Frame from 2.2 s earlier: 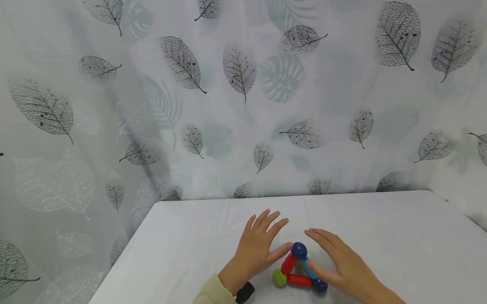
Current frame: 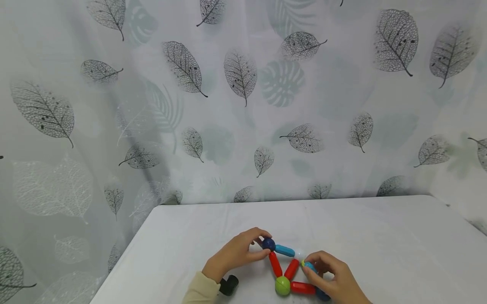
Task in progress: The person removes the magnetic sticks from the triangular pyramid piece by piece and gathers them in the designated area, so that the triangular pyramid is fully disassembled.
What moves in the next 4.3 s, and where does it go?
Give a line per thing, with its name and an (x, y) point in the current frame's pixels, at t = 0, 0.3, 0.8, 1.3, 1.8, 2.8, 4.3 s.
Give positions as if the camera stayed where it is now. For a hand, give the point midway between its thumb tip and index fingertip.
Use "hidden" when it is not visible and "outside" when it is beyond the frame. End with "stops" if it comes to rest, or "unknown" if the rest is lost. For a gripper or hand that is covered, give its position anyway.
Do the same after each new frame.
left hand: (273, 247) (270, 251) (273, 252) (293, 274) (293, 277) (292, 276) (273, 257)
right hand: (304, 264) (304, 264) (303, 263) (304, 266) (312, 263) (338, 277) (295, 264)

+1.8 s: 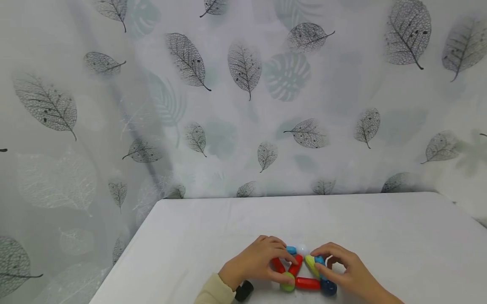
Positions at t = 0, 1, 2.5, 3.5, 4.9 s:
magnetic stick-and-ball pyramid: (304, 271) (305, 270) (296, 270) (313, 285) (316, 286)
dark blue magnetic ball: hidden hidden (268, 248) (284, 261) (282, 265)
light blue magnetic stick: (291, 251) (291, 250) (284, 250) (301, 261) (304, 260)
red magnetic stick: (279, 265) (278, 266) (276, 263) (298, 278) (300, 279)
left hand: (295, 273) (295, 273) (276, 252) (291, 262) (293, 269)
right hand: (315, 260) (342, 275) (298, 260) stops

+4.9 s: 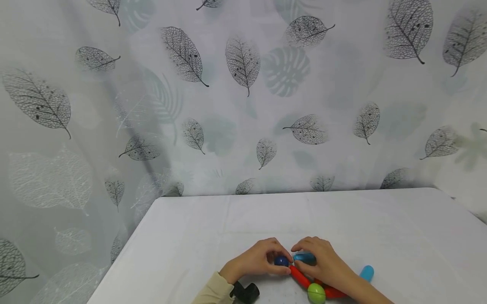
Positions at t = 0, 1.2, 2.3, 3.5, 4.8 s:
magnetic stick-and-ball pyramid: (317, 284) (319, 285) (326, 280) (330, 277) (330, 277)
dark blue magnetic ball: (282, 263) (270, 249) (235, 222) (218, 214) (218, 213)
left hand: (292, 267) (278, 252) (241, 223) (221, 212) (251, 223)
right hand: (294, 258) (296, 267) (307, 258) (317, 258) (321, 268)

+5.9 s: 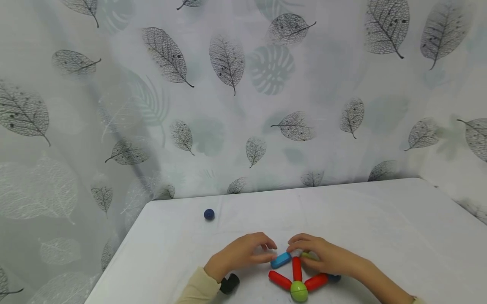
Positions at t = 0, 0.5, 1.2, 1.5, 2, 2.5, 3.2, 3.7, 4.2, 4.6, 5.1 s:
light blue magnetic stick: (281, 260) (283, 258) (279, 255) (278, 255) (260, 237) (246, 223) (234, 214) stops
left hand: (277, 255) (289, 260) (288, 258) (287, 257) (268, 240) (253, 226) (240, 216) (240, 214) (245, 212) (251, 216) (261, 228)

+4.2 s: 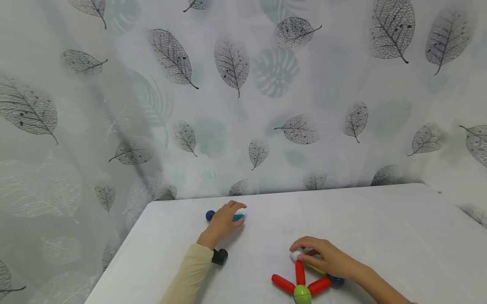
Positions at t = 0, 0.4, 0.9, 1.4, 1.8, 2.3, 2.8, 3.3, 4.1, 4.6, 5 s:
red magnetic stick: (283, 284) (283, 284) (283, 284) (291, 291) (288, 284) (288, 282) (288, 282) (289, 281) (268, 252) (250, 236) (237, 229)
left hand: (247, 214) (253, 218) (263, 230) (271, 239) (282, 252) (293, 282) (295, 285) (295, 283) (275, 256) (257, 239) (244, 231)
right hand: (297, 256) (298, 256) (306, 260) (306, 263) (305, 259) (303, 253) (305, 285) stops

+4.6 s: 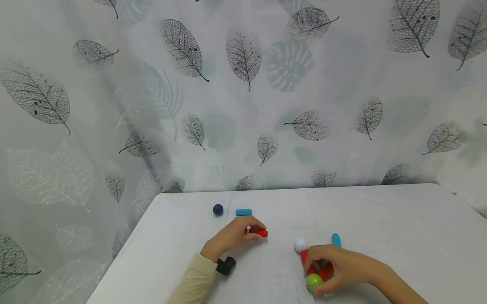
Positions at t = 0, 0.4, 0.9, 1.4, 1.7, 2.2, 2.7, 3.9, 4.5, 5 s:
magnetic stick-and-ball pyramid: (319, 270) (319, 270) (318, 270) (318, 269) (315, 264) (308, 251) (308, 255) (315, 278) stops
red magnetic stick: (259, 231) (245, 224) stops
white magnetic ball: (301, 245) (301, 245) (301, 245) (301, 245) (296, 246) (287, 246) (288, 246) (291, 264) stops
left hand: (265, 235) (252, 226) (246, 223) (248, 221) (251, 219) (262, 223) (285, 241) (296, 266) stops
right hand: (312, 282) (313, 282) (313, 282) (313, 283) (313, 282) (312, 273) (300, 259) (301, 266) (305, 266) (297, 275)

